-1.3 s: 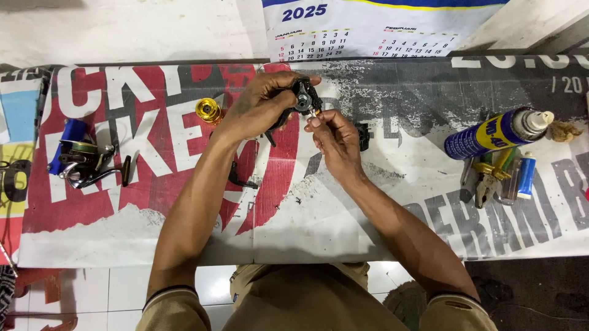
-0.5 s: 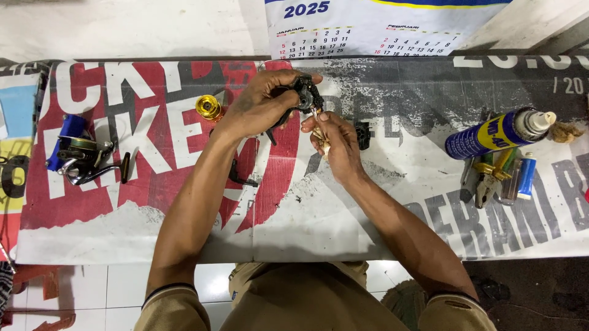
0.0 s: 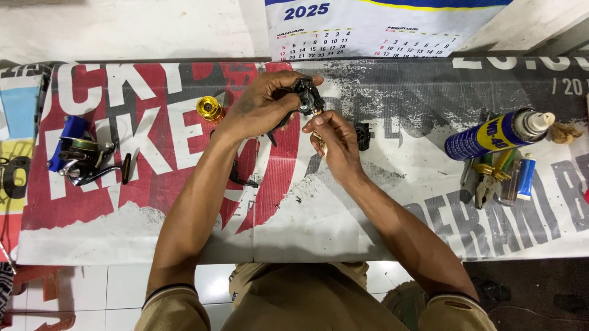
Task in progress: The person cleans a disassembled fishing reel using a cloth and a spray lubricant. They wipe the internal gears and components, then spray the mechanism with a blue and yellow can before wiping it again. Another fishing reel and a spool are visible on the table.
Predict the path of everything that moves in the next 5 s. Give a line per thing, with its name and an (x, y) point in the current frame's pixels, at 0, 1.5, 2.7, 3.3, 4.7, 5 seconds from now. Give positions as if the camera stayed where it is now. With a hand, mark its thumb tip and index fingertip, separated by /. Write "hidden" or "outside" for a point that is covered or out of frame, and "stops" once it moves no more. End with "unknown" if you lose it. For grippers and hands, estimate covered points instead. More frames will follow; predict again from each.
left hand: (296, 99)/(315, 88) (286, 94)/(306, 87) (291, 108)/(313, 90) (292, 109)/(314, 90) (303, 111)/(324, 86) (301, 111)/(320, 86)

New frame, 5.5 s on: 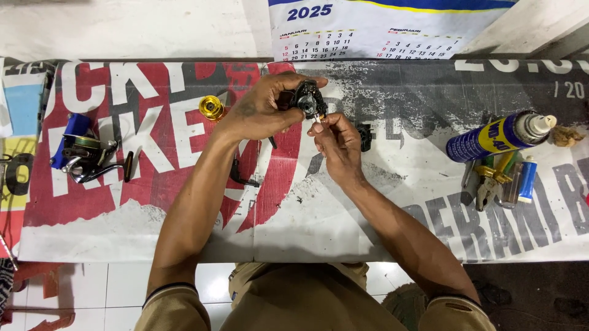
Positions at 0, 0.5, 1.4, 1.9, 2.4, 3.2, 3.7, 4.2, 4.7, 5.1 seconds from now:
black fishing reel body: (306, 99) (306, 99) (304, 90) (309, 90) (290, 76) (317, 92) (311, 86) (299, 74) (321, 85) (322, 86)
stained crumpled cloth: (321, 146) (320, 144) (331, 117) (325, 119) (352, 115) (341, 115) (329, 114) (355, 101) (343, 111) (344, 112)
left hand: (303, 116)/(323, 89) (302, 112)/(325, 84) (301, 100)/(315, 76) (306, 105)/(322, 74) (290, 83)/(303, 71) (319, 106)/(329, 79) (311, 96)/(317, 86) (302, 81)/(297, 72) (319, 103)/(327, 83) (320, 95)/(330, 62)
right hand: (318, 126)/(319, 129) (324, 124)/(316, 131) (328, 118)/(331, 102) (314, 119)/(324, 113) (368, 104)/(363, 94) (327, 112)/(333, 112) (324, 122)/(323, 123) (372, 100)/(375, 92) (340, 108)/(356, 103) (333, 112)/(347, 98)

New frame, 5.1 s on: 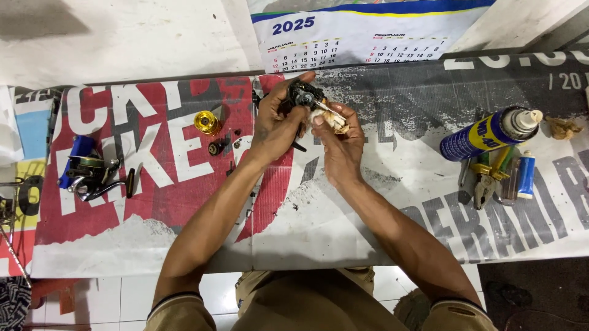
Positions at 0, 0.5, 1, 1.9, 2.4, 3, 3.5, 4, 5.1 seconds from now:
black fishing reel body: (304, 96) (309, 104) (303, 100) (299, 100) (298, 100) (282, 94) (282, 92) (304, 118) (303, 103)
stained crumpled cloth: (330, 119) (333, 119) (330, 120) (323, 107) (322, 110) (346, 104) (335, 125) (344, 114) (321, 128)
left hand: (303, 104)/(310, 72) (306, 112)/(311, 80) (305, 110)/(313, 79) (297, 115)/(302, 106) (296, 113)/(301, 107) (279, 103)/(292, 88) (279, 105)/(300, 81) (299, 132)/(313, 121) (302, 117)/(313, 81)
right hand: (319, 119)/(333, 105) (325, 114)/(330, 105) (318, 119)/(323, 108) (324, 118)/(326, 108) (325, 117)/(324, 106) (351, 105)/(355, 104) (320, 119)/(330, 113) (337, 112)/(340, 100) (314, 124)/(316, 119)

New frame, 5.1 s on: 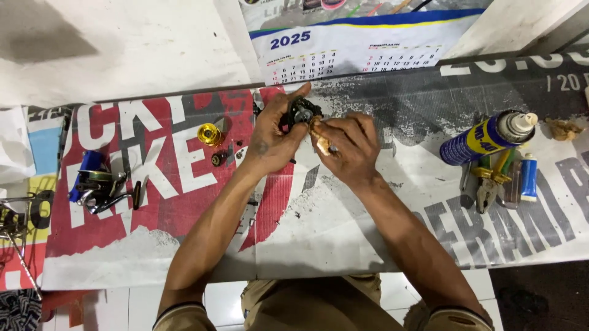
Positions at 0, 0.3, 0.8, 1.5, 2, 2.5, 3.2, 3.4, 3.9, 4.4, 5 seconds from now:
black fishing reel body: (301, 113) (292, 105) (294, 107) (298, 113) (300, 112) (295, 107) stops
stained crumpled cloth: (319, 136) (317, 141) (319, 140) (339, 131) (336, 130) (321, 136) (335, 129) (336, 130) (336, 131) (324, 137) (324, 138)
left hand: (300, 127)/(310, 91) (290, 117)/(298, 83) (294, 123)/(302, 91) (296, 128)/(309, 110) (300, 125)/(316, 106) (296, 120)/(309, 100) (301, 122)/(313, 107) (297, 122)/(311, 104) (301, 123)/(316, 104) (303, 122)/(315, 104) (301, 119)/(311, 94)
right hand: (312, 132)/(314, 127) (311, 134)/(312, 133) (313, 138)/(314, 131) (320, 128)/(325, 117) (326, 122)/(331, 116) (314, 132)/(319, 120) (321, 123)/(326, 111) (326, 125)/(332, 111) (321, 127)/(335, 114) (315, 131)/(330, 124) (320, 128)/(333, 119)

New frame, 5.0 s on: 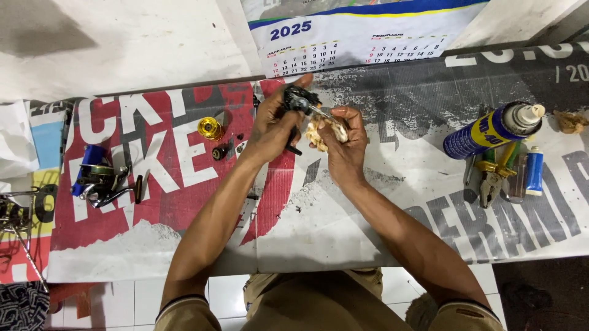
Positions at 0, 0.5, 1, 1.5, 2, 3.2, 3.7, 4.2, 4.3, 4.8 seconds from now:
black fishing reel body: (298, 100) (301, 104) (275, 88) (269, 90) (280, 89) (296, 101) (301, 107) (310, 113) (311, 113) (291, 106)
stained crumpled cloth: (324, 131) (340, 128) (360, 120) (349, 132) (339, 143) (357, 121) (351, 124) (344, 125) (344, 125) (338, 133)
left hand: (300, 112)/(311, 86) (300, 116)/(310, 88) (279, 98)/(293, 75) (260, 100)/(286, 79) (283, 100)/(300, 77) (296, 117)/(311, 90) (302, 121)/(317, 89) (307, 124)/(321, 99) (309, 126)/(322, 104) (286, 120)/(301, 108)
right hand: (320, 121)/(334, 112) (320, 119)/(329, 117) (351, 107)/(358, 96) (349, 112)/(348, 95) (326, 129)/(321, 120) (336, 115)/(332, 107) (326, 118)/(325, 109) (320, 120)/(324, 111) (321, 119)/(324, 112) (310, 143)/(318, 110)

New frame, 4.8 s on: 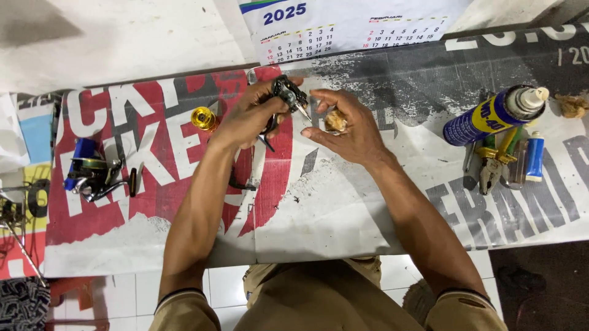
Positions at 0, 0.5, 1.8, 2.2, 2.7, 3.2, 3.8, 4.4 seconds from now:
black fishing reel body: (287, 94) (290, 93) (290, 102) (290, 103) (296, 103) (297, 100) stops
stained crumpled cloth: (336, 121) (332, 124) (315, 135) (314, 135) (328, 133) (334, 131) stops
left hand: (282, 108)/(297, 96) (288, 109)/(295, 105) (283, 114)/(293, 108) (283, 115)/(296, 108) (290, 114)/(309, 93) (294, 115)/(314, 75) (289, 111)/(306, 82) (291, 110)/(306, 80)
right hand: (307, 132)/(315, 97) (309, 112)/(305, 113) (300, 127)/(302, 116) (299, 129)/(301, 121) (310, 126)/(318, 116) (312, 118)/(318, 116) (310, 119)/(315, 121) (312, 118)/(312, 121)

